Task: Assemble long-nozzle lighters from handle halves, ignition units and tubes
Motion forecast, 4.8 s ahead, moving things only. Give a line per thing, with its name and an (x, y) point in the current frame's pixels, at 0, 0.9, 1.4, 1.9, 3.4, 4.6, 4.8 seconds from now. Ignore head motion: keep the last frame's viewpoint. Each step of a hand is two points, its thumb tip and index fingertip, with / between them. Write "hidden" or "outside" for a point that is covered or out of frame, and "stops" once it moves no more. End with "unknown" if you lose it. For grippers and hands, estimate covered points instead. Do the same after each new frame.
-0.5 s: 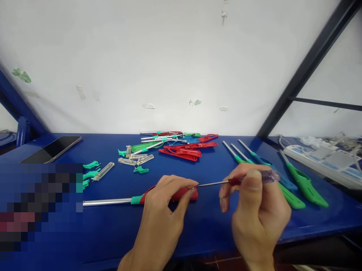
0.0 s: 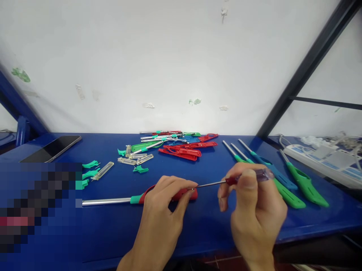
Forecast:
screwdriver with purple handle: (233, 180) (224, 177) (217, 172) (210, 172) (208, 165) stops
left hand: (191, 188)/(200, 188) (189, 191)/(200, 182) (189, 187)/(201, 169) (184, 187)/(196, 172) (193, 193)/(203, 180) (191, 196)/(203, 186) (198, 205)/(204, 186)
right hand: (244, 170)/(228, 181) (231, 165)/(220, 177) (218, 166)/(212, 173) (211, 164)/(206, 175) (200, 166)/(200, 179) (201, 165)/(199, 176) (201, 168)/(195, 169)

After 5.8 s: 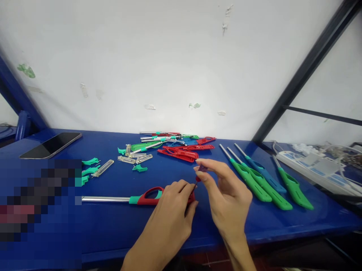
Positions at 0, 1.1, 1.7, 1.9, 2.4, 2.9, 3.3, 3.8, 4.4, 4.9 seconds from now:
screwdriver with purple handle: (200, 173) (199, 179) (198, 178) (199, 175) (201, 175) (198, 179) (197, 178) (197, 180) (198, 182) (201, 177)

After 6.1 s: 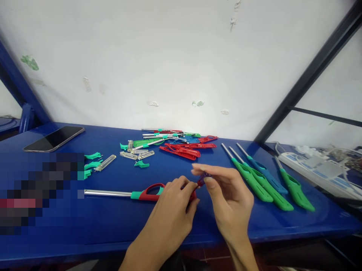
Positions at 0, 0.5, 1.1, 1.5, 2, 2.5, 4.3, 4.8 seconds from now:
screwdriver with purple handle: (201, 181) (202, 180) (214, 179) (205, 170) (194, 169) stops
assembled red long-nozzle lighter: (143, 196) (142, 196) (142, 196) (141, 197) (142, 196) (153, 181) (151, 187) (150, 187)
left hand: (194, 196)/(202, 193) (193, 197)/(201, 195) (193, 198)/(202, 186) (181, 190)/(194, 189) (123, 193)/(131, 178) (98, 190)/(98, 173) (147, 171)/(146, 164) (146, 172)/(146, 168)
right hand: (205, 178)/(203, 172) (209, 175)/(199, 166) (211, 170)/(221, 170) (206, 172)/(203, 169) (186, 191)/(182, 180) (172, 195)/(163, 185) unknown

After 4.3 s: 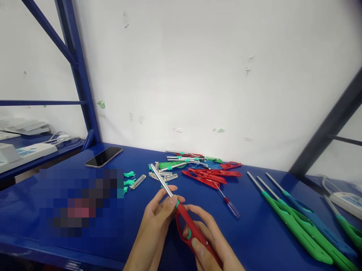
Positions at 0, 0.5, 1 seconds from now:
assembled red long-nozzle lighter: (182, 211) (180, 210) (188, 204)

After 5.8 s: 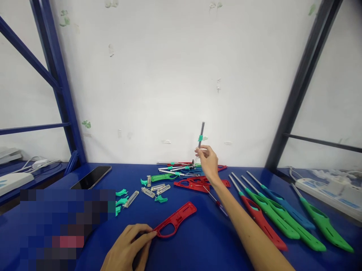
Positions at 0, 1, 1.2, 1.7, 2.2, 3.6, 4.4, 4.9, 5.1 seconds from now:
metal nozzle tube with green collar and wires: (201, 139) (160, 196) (155, 209) (147, 232) (139, 232) (153, 239) (152, 235) stops
right hand: (196, 149)/(197, 146) (173, 191)/(173, 193) (170, 204)/(165, 204) (158, 218)/(157, 216) (172, 224)/(166, 219) (177, 245)/(170, 229) (175, 225)/(170, 221) (178, 232)/(171, 220) (191, 241)/(179, 223)

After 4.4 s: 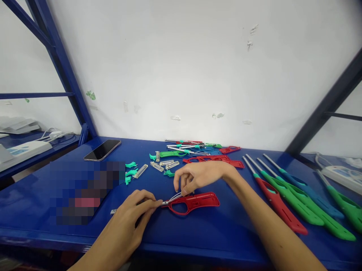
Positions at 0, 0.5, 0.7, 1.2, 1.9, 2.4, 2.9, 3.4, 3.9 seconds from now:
left hand: (156, 205)/(165, 210) (156, 205)/(164, 208) (156, 205)/(164, 209) (156, 205)/(165, 210) (157, 204)/(165, 207) (157, 205)/(164, 208) (157, 205)/(165, 207) (158, 205)/(164, 207) (158, 207)/(165, 198)
right hand: (184, 198)/(178, 193) (187, 205)/(180, 193) (201, 214)/(188, 196) (198, 204)/(193, 196) (200, 210)/(193, 197) (199, 217)/(194, 198) (193, 213)/(195, 200) (187, 208)/(194, 199) (201, 221)/(195, 199)

